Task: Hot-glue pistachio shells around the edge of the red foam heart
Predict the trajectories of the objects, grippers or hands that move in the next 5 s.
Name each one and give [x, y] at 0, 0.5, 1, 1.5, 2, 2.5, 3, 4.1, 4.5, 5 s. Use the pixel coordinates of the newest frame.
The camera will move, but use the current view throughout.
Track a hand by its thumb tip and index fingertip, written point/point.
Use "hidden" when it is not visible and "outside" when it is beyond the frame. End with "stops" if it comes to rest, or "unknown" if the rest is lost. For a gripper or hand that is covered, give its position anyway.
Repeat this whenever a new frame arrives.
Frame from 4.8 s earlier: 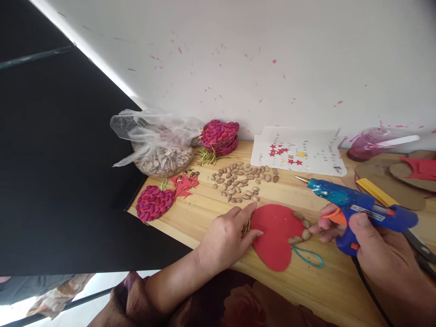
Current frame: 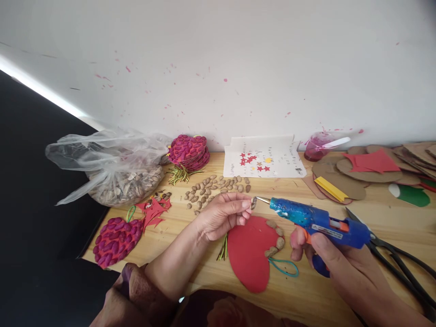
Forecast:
blue hot glue gun: hidden hidden hidden [312, 230] [313, 229] [313, 229] [317, 209] [307, 208] stops
pistachio shell: [253, 203] [253, 203] [250, 197] [251, 198] [251, 198] [251, 198] [263, 213] hidden hidden hidden
left hand: [251, 203]/[250, 203] [251, 203]/[249, 201] [248, 199]/[248, 197] [248, 200]/[249, 197] [248, 200]/[248, 198] [248, 200]/[248, 198] [260, 214]/[258, 212] [260, 220]/[257, 226] [256, 223]/[258, 225] [255, 222]/[257, 225]

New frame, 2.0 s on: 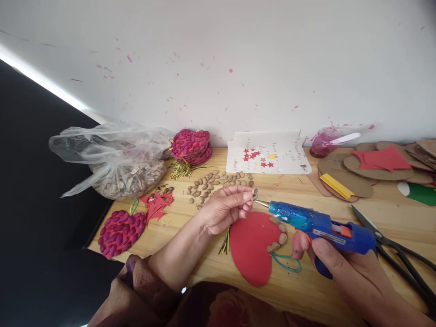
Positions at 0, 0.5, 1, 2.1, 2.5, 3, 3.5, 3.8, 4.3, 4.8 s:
blue hot glue gun: [320, 226] [318, 226] [323, 206] [312, 205] stops
pistachio shell: [255, 193] [255, 193] [266, 209] hidden hidden hidden hidden [263, 214] hidden hidden
left hand: [253, 196]/[252, 193] [252, 195]/[252, 193] [264, 210]/[262, 208] [263, 216]/[260, 222] [259, 219]/[260, 221] [258, 218]/[260, 221] [259, 216]/[264, 217] [255, 212]/[262, 212] [259, 214]/[263, 218] [257, 213]/[262, 219]
right hand: [312, 236]/[308, 254] [308, 237]/[301, 248] [321, 209]/[301, 223] [313, 205]/[291, 217] stops

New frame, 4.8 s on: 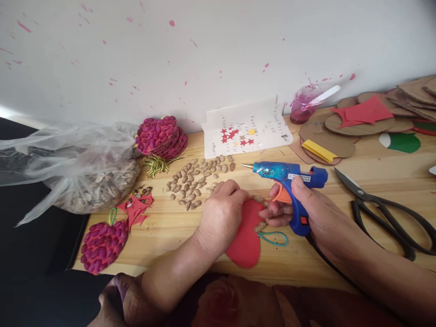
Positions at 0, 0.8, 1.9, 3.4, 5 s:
blue hot glue gun: [290, 177] [290, 176] [298, 170] [301, 163] hidden
left hand: [240, 196]/[247, 200] [242, 215]/[253, 196] [247, 215]/[250, 196] [170, 204]/[177, 201] [144, 194]/[152, 182]
right hand: [290, 177]/[273, 197] [292, 176]/[274, 192] [294, 172]/[281, 185] [302, 171]/[287, 176] unknown

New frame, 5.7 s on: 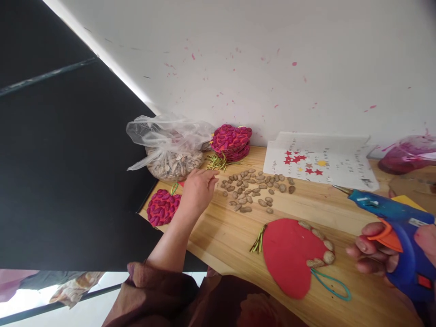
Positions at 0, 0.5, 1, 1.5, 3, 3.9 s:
blue hot glue gun: hidden [403, 218] [406, 217] [409, 218] [411, 222] [378, 223]
left hand: [215, 178]/[220, 173] [248, 171]/[244, 174] [242, 171]/[239, 179] [253, 185]/[256, 186] [253, 186]/[256, 188] [300, 223]/[309, 225]

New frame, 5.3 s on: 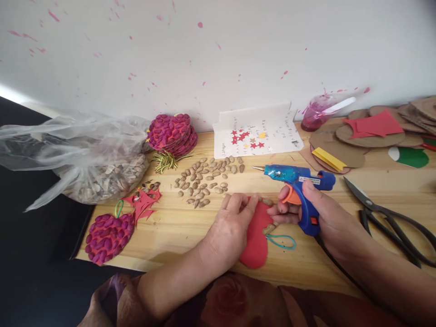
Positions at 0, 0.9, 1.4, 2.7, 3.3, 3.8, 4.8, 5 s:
blue hot glue gun: [300, 182] [300, 180] [313, 175] [310, 175] [314, 182] [322, 198] [310, 199] [310, 199]
pistachio shell: hidden hidden hidden hidden [226, 170] [249, 179] [249, 184] [249, 184]
left hand: [248, 214]/[260, 196] [258, 221]/[260, 200] [202, 167]/[205, 173] [215, 172]/[216, 175] [222, 171]/[222, 172] [250, 182]/[245, 183] [251, 185]/[246, 184] [252, 185]/[246, 184]
right hand: [300, 180]/[284, 197] [296, 184]/[283, 195] [312, 178]/[295, 192] [310, 175]/[293, 192] [314, 186]/[300, 199] [316, 215]/[300, 217] [304, 211]/[295, 222] [304, 212]/[295, 224]

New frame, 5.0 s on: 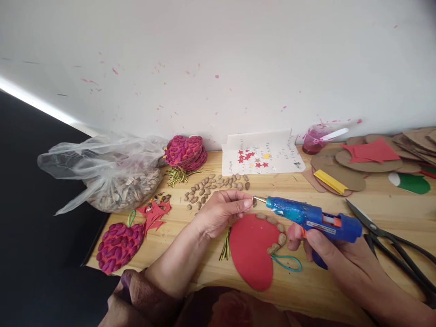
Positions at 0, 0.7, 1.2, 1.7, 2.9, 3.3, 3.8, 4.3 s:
blue hot glue gun: [310, 218] [311, 217] [310, 217] [312, 217] [309, 224] [308, 224] [310, 208] [301, 205]
left hand: [256, 203]/[251, 201] [254, 203]/[250, 201] [253, 202]/[249, 200] [251, 201]/[248, 200] [248, 199]/[245, 197] [249, 198]/[246, 197] [247, 205]/[245, 204] [248, 216]/[249, 221]
right hand: [304, 230]/[298, 242] [306, 226]/[297, 239] [305, 231]/[298, 241] [306, 229]/[301, 243] [301, 234]/[303, 248] [301, 237]/[296, 244] [306, 215]/[292, 225] [300, 209]/[284, 221]

